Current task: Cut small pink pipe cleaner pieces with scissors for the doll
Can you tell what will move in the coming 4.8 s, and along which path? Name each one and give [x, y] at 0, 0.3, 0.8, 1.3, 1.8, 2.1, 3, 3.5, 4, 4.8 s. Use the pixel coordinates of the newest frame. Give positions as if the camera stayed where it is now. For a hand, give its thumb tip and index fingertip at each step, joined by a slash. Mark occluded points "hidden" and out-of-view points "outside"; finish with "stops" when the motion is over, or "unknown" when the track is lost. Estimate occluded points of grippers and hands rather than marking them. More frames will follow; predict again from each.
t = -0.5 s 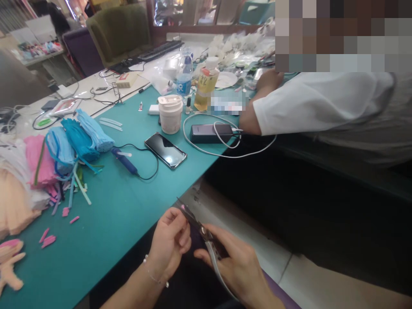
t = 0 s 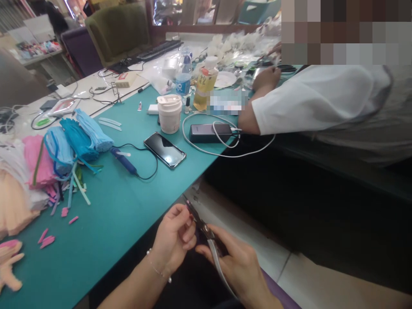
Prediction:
white-handled scissors: [209, 238] [210, 237] [216, 236] [215, 236] [214, 236] [221, 232] [223, 232] [222, 231] [221, 228] [246, 233]
small pink pipe cleaner piece: [188, 206] [189, 206] [190, 203] [191, 202] [193, 205] [190, 199] [187, 200] [185, 197] [185, 198] [192, 198]
left hand: [191, 205]/[183, 216] [192, 206]/[183, 215] [195, 202]/[185, 212] [195, 204]/[185, 214] [197, 204]/[189, 213] [195, 200]/[185, 210] [192, 200]/[182, 211] [181, 197]/[184, 206] [182, 198]/[185, 211] [190, 197]/[188, 206]
right hand: [201, 243]/[202, 228] [200, 245]/[202, 226] [203, 243]/[203, 229] [205, 246]/[206, 224] [203, 242]/[204, 227] [208, 240]/[209, 221] [212, 238]/[212, 220] [216, 237]/[216, 217] [221, 229]/[219, 214] [248, 227]/[223, 226]

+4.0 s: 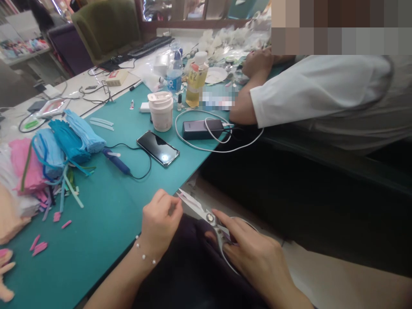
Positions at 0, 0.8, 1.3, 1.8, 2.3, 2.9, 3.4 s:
white-handled scissors: [215, 224] [239, 227] [219, 235] [220, 231] [223, 235] [227, 231] [226, 228]
small pink pipe cleaner piece: [178, 196] [186, 195] [186, 198] [184, 198] [183, 196] [189, 199] [189, 198]
left hand: [175, 196]/[179, 209] [183, 195]/[182, 203] [187, 198]/[177, 205] [186, 198]/[176, 207] [186, 198]/[176, 206] [193, 200]/[182, 206] [192, 200]/[181, 205]
right hand: [214, 225]/[213, 209] [240, 221]/[217, 221] [206, 248]/[202, 224] [211, 239]/[206, 220] [210, 241]/[206, 221] [215, 237]/[209, 220] [212, 236]/[208, 218]

